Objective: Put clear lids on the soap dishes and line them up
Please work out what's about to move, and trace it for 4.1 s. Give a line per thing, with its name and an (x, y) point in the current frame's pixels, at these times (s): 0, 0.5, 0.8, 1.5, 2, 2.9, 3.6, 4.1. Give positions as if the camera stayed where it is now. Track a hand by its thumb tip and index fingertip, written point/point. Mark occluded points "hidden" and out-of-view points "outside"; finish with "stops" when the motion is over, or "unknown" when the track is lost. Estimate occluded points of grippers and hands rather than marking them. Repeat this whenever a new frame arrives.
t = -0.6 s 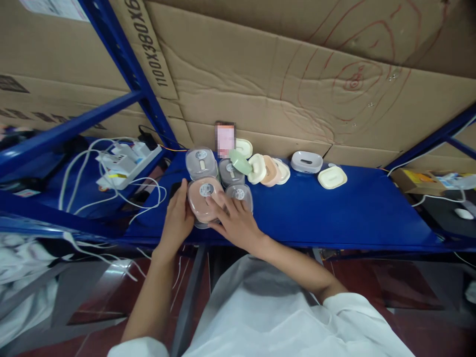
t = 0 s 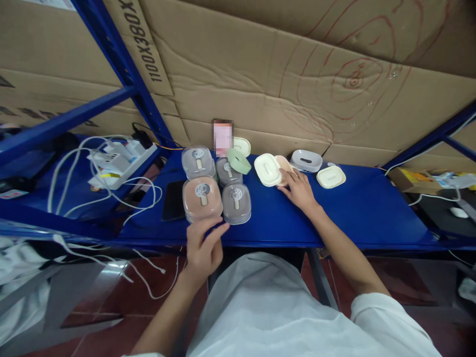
peach slotted soap tray: (283, 170) (310, 191) (291, 204) (291, 215) (287, 219) (290, 226) (290, 225) (284, 217)
green slotted soap tray: (238, 161) (238, 161) (238, 161) (238, 161) (238, 161) (290, 191) (258, 182) (258, 182)
cream soap dish base: (268, 170) (281, 208) (286, 215) (290, 219) (286, 221) (290, 227) (289, 225) (284, 219)
clear lid with sticker: hidden (278, 162) (278, 162) (278, 162) (278, 162) (278, 162) (274, 161) (279, 172)
left hand: (217, 235)/(229, 226) (275, 229)/(289, 217) (288, 236)/(299, 220) (280, 228)/(286, 222) (278, 232)/(283, 226) (278, 239)/(283, 231) (277, 238)/(280, 233) (273, 232)/(276, 220)
right hand: (280, 186)/(279, 170) (311, 209)/(309, 197) (300, 226)/(296, 212) (302, 234)/(297, 216) (288, 197)/(280, 187) (292, 206)/(289, 196) (280, 170)/(276, 160) (280, 184)/(279, 171)

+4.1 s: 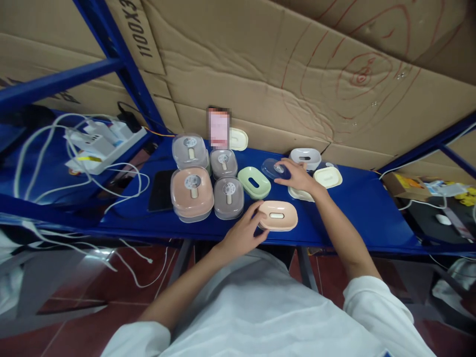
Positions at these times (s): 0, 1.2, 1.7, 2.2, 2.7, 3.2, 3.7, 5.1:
peach slotted soap tray: (277, 215) (285, 203) (233, 155) (224, 157) stops
green slotted soap tray: (254, 182) (254, 182) (254, 182) (254, 182) (254, 182) (254, 182) (263, 169) (276, 215)
cream soap dish base: (238, 139) (238, 139) (238, 139) (237, 137) (252, 142) (280, 208) (274, 220) (273, 218)
clear lid with sticker: (276, 169) (285, 200) (234, 152) (224, 154) stops
clear lid with sticker: (305, 186) (305, 186) (305, 186) (305, 186) (305, 186) (305, 186) (305, 186) (291, 196)
left hand: (265, 230)/(269, 218) (262, 223)/(267, 211) (264, 227)/(268, 226) (264, 227)/(268, 228) (264, 228)/(267, 228) (266, 229)/(274, 216) (268, 232)/(273, 222) (267, 230)/(271, 206)
right hand: (276, 181)/(276, 167) (290, 217)/(285, 193) (230, 164)/(238, 148) (246, 146)/(239, 138) (262, 141)/(264, 141) (294, 229)/(286, 224) (261, 183)/(259, 175) (297, 211)/(297, 194)

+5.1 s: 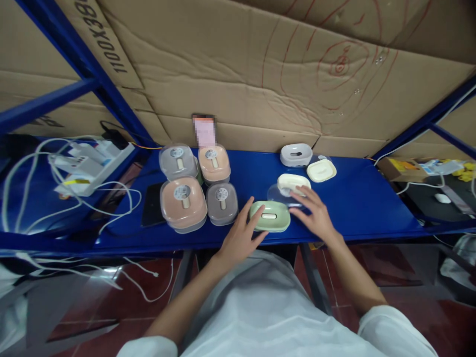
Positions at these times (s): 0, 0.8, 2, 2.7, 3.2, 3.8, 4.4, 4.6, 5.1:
green slotted soap tray: (269, 215) (269, 218) (240, 164) stops
cream soap dish base: (294, 184) (294, 184) (273, 213) (270, 218) (270, 215) stops
cream soap dish base: (321, 171) (321, 171) (321, 171) (321, 171) (321, 171) (321, 171) (317, 166) (308, 175) (318, 199)
grey slotted soap tray: (296, 154) (296, 154) (296, 154) (271, 211) stops
grey slotted soap tray: hidden hidden hidden (294, 158) (294, 158) (272, 171) (291, 159) stops
clear lid with sticker: (284, 194) (270, 214) (240, 161) stops
left hand: (265, 231)/(265, 207) (265, 230)/(261, 204) (266, 232)/(271, 218) (264, 229)/(270, 215) (264, 229)/(269, 219) stops
right hand: (292, 208)/(290, 191) (280, 231)/(274, 213) (293, 177)/(287, 165) (278, 231)/(269, 220) (302, 173)/(297, 163) (277, 178)/(273, 172) (304, 170)/(308, 171) (318, 174)/(317, 175) (295, 192)/(295, 179)

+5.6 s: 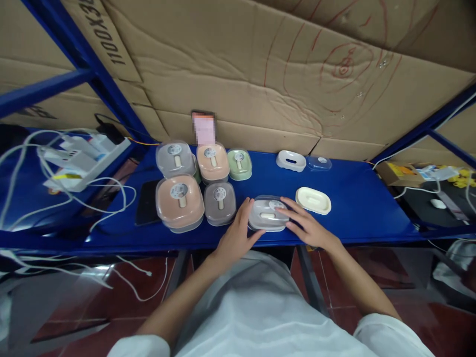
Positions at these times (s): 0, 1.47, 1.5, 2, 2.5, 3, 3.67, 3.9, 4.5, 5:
cream soap dish base: (313, 200) (314, 202) (312, 204) (290, 213) (288, 215) (283, 222) (281, 226) (282, 227) hidden hidden
grey slotted soap tray: (269, 214) (254, 193) stops
grey slotted soap tray: (291, 161) (291, 161) (291, 161) (291, 161) (291, 161) (292, 187) (281, 223) (282, 225) (282, 228) (305, 209)
clear lid with sticker: (269, 210) (254, 191) stops
clear lid with sticker: (319, 163) (319, 163) (319, 163) (318, 163) (328, 185) (332, 187) (329, 186) (311, 199) (285, 226) (306, 208)
left hand: (261, 229)/(254, 201) (259, 228)/(260, 206) (259, 229)/(262, 208) (270, 243)/(279, 226) (272, 235)/(278, 226) (271, 237)/(276, 225) (271, 238)/(278, 227) (271, 239)/(276, 216) (272, 241)/(274, 210) (270, 236)/(275, 216)
right hand: (287, 223)/(276, 208) (310, 209)/(309, 198) (308, 212)/(307, 200) (317, 172)/(318, 161) (323, 190)/(322, 179) (299, 197)/(294, 191) (326, 197)/(333, 184) (318, 212)/(320, 198) (290, 246)/(285, 227) (302, 225)/(309, 206)

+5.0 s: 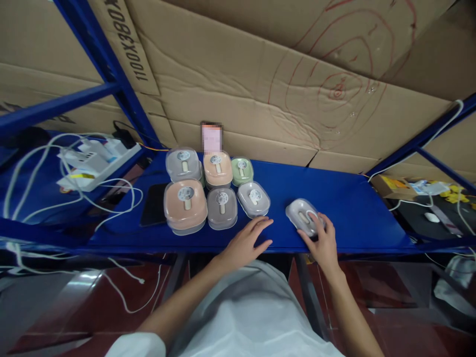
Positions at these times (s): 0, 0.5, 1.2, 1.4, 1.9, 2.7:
grey slotted soap tray: (303, 216) (273, 175) (263, 168) stops
clear lid with sticker: (305, 215) (274, 174) (263, 166) stops
left hand: (269, 241)/(274, 221) (269, 244)/(274, 237) (244, 232)/(255, 226) (247, 226)/(258, 221) (260, 236)/(265, 230) (242, 223)/(250, 220)
right hand: (300, 232)/(308, 213) (273, 187)/(276, 170) (272, 185)/(270, 169) (269, 188)/(268, 171) (274, 181)/(274, 169) (259, 212)/(251, 191)

